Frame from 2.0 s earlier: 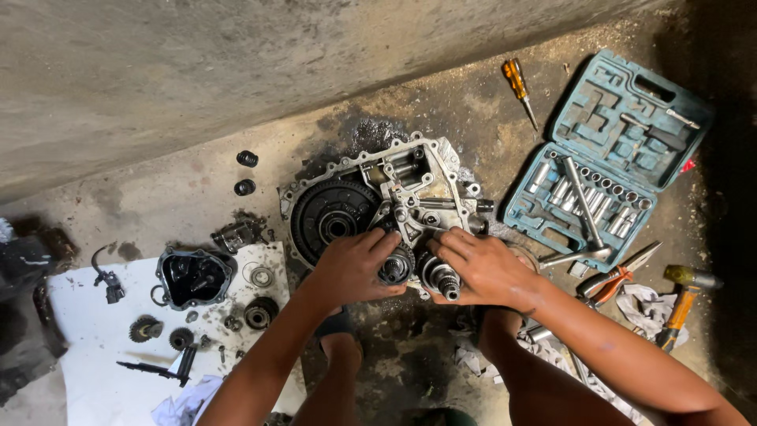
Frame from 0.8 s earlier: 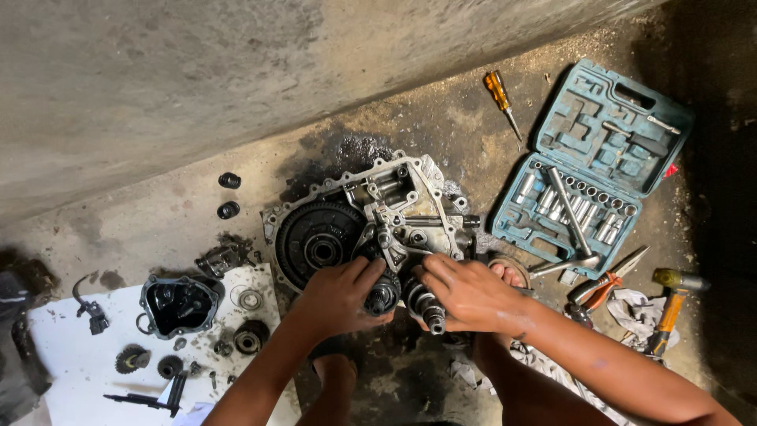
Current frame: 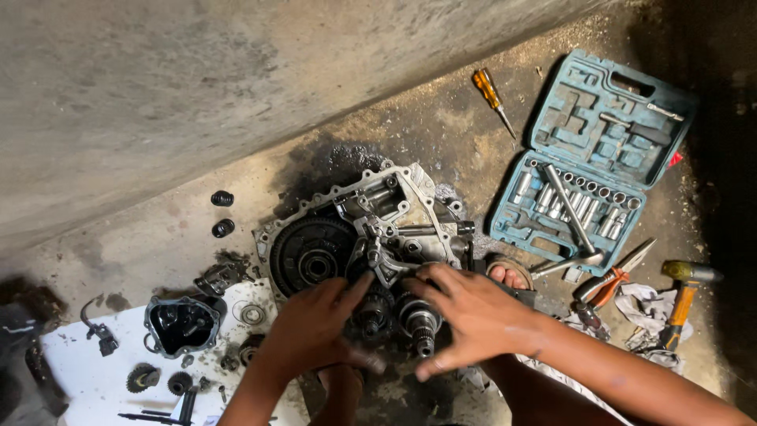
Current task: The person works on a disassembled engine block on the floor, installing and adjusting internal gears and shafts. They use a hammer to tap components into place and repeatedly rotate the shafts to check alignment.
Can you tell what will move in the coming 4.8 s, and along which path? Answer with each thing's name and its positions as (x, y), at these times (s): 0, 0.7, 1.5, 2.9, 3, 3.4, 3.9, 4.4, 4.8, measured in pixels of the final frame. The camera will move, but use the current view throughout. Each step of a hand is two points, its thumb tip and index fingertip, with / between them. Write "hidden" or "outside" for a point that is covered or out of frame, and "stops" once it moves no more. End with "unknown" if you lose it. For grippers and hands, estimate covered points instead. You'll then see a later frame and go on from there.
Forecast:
metal gearbox housing: (361, 243) (361, 243) (361, 243) (361, 243) (361, 243) (365, 245) (361, 246) (367, 253) (372, 270)
short gear shaft: (371, 315) (371, 315) (371, 315) (371, 315) (371, 315) (371, 315) (371, 315) (371, 315) (360, 336)
long gear shaft: (419, 322) (419, 322) (419, 322) (419, 322) (419, 322) (419, 322) (419, 322) (419, 322) (397, 362)
left hand: (373, 368)/(362, 277) (350, 275)/(365, 268) (356, 284)/(367, 285) (329, 280)/(336, 265) (315, 289)/(321, 278) (308, 296)/(294, 275) (315, 290)/(301, 266) (331, 311)/(330, 284) (392, 396)/(346, 315)
right hand: (442, 367)/(435, 288) (386, 288)/(383, 280) (390, 290)/(388, 280) (486, 227)/(477, 225) (486, 222)/(483, 214) (460, 229)/(465, 226) (448, 219)/(453, 234) (464, 228)/(475, 258) (467, 268)/(471, 294)

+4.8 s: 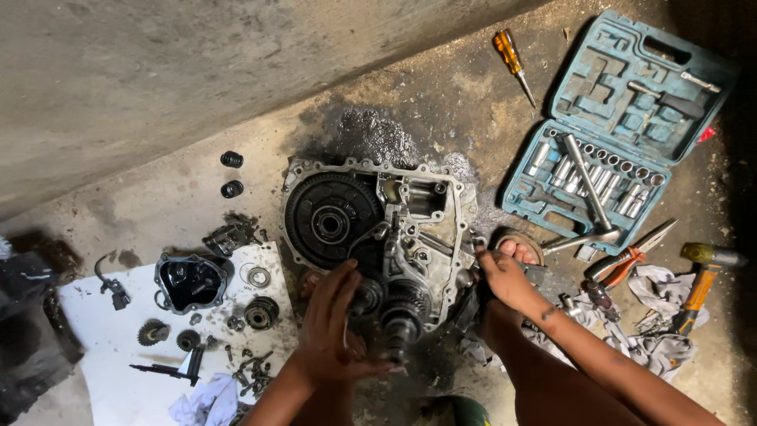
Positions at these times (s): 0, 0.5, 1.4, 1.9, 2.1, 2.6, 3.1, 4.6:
metal gearbox housing: (381, 237) (367, 259) (327, 264) (220, 246) (212, 252) (199, 268) (189, 278) (180, 317)
short gear shaft: (365, 293) (255, 306) (194, 288) hidden hidden hidden hidden hidden
long gear shaft: (402, 319) (285, 341) (203, 326) (124, 315) (112, 316) hidden hidden hidden
left hand: (395, 360)/(352, 276) (275, 330)/(237, 297) (141, 335)/(148, 321) (81, 316)/(96, 288) (70, 306)/(88, 290) (108, 328)/(124, 311) (104, 339)/(120, 323) (90, 335)/(107, 322)
right hand: (477, 244)/(480, 272) (417, 316)/(452, 327) (379, 322)/(394, 277) (260, 292)/(288, 283) (212, 307)/(243, 286) (141, 342)/(181, 312) (146, 423)/(151, 365) outside/(180, 397)

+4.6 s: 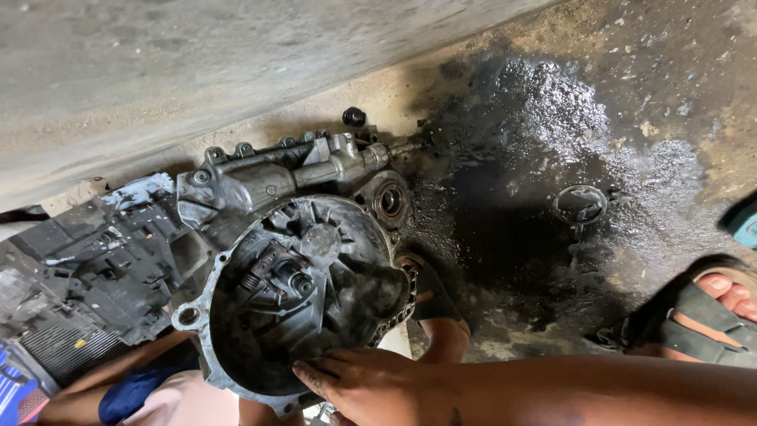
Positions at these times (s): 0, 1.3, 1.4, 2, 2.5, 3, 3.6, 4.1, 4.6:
metal gearbox housing: (302, 266) (391, 240) (418, 250) (496, 285) (541, 229) (528, 235) (536, 224) (536, 224) (535, 199)
short gear shaft: hidden hidden (307, 241) (363, 295) (514, 266) (516, 279) (547, 281) stops
long gear shaft: hidden (282, 274) (299, 283) (382, 338) (583, 332) (601, 345) (623, 349) stops
left hand: (233, 268)/(245, 256) (236, 273)/(251, 248) (252, 282)/(270, 254) (360, 337)/(342, 291) (571, 387)/(542, 326) (606, 414)/(550, 344) (574, 305)/(571, 301) (503, 303)/(523, 248) (432, 166)/(425, 157)
right hand: (337, 415)/(304, 364) (448, 359)/(441, 324) (478, 351)/(473, 319) (691, 241)/(661, 287) (753, 152)/(708, 173) (736, 121)/(685, 143) outside outside (691, 160)/(718, 151)

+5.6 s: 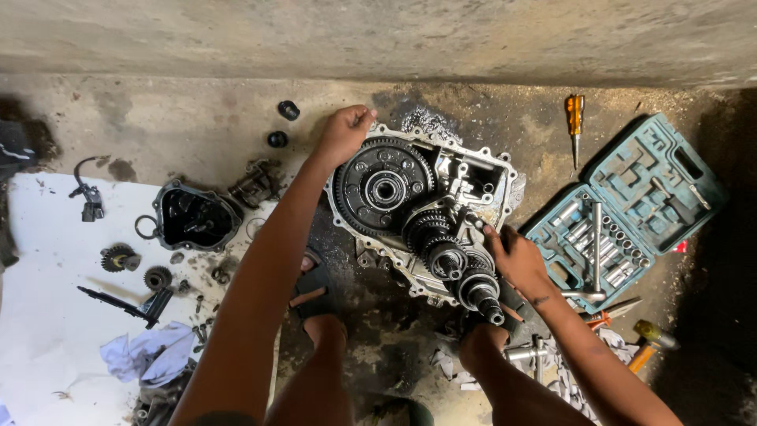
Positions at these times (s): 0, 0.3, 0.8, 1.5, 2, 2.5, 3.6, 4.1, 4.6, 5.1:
left hand: (384, 104)/(379, 123) (359, 123)/(354, 143) (339, 208)/(317, 158) (450, 288)/(462, 224) (436, 237)/(465, 214) (433, 247)/(469, 202) (470, 261)/(448, 164) (429, 284)/(393, 224) (397, 268)/(356, 219) (417, 271)/(384, 224)
right hand: (487, 229)/(500, 238) (487, 220)/(499, 234) (551, 216)/(565, 195) (557, 372)/(595, 335) (547, 312)/(572, 286) (539, 290)/(573, 274) (499, 245)/(520, 223) (535, 267)/(540, 252) (563, 255)/(567, 245) (541, 254)/(546, 242)

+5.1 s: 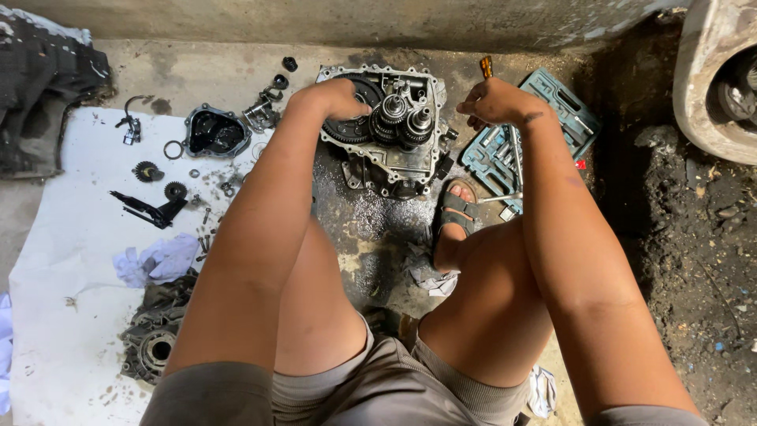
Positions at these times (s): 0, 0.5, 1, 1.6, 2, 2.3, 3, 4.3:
left hand: (374, 112)/(354, 98) (378, 111)/(358, 90) (379, 112)/(359, 93) (376, 111)/(356, 91) (375, 112)/(354, 94) (375, 113)/(353, 95) (376, 114)/(356, 99) (322, 130)/(306, 115)
right hand: (455, 109)/(462, 113) (462, 110)/(468, 115) (465, 112)/(471, 119) (459, 114)/(465, 117) (455, 114)/(464, 119) (457, 115)/(466, 118) (455, 115)/(465, 120) (389, 132)/(436, 105)

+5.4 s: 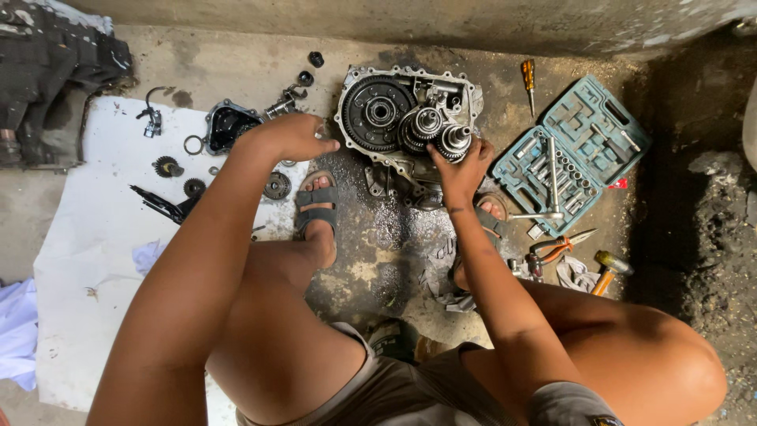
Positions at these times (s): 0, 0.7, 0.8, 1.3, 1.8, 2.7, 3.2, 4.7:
short gear shaft: (423, 124) (423, 124) (423, 124) (423, 124) (423, 124) (423, 124) (428, 135) (425, 142)
long gear shaft: (454, 140) (457, 139) (457, 140) (457, 139) (456, 141) (454, 147) (452, 153) (452, 162)
left hand: (335, 148)/(317, 127) (336, 147)/(320, 128) (338, 146)/(320, 128) (341, 147)/(322, 131) (338, 155)/(321, 136) (357, 161)/(343, 139) (424, 161)/(431, 117) (409, 167)/(432, 142)
right hand: (425, 141)/(474, 124) (433, 159)/(463, 122) (428, 155)/(476, 123) (434, 149)/(464, 126) (445, 169)/(454, 113) (449, 173)/(452, 120) (436, 172)/(464, 134) (461, 181)/(445, 142)

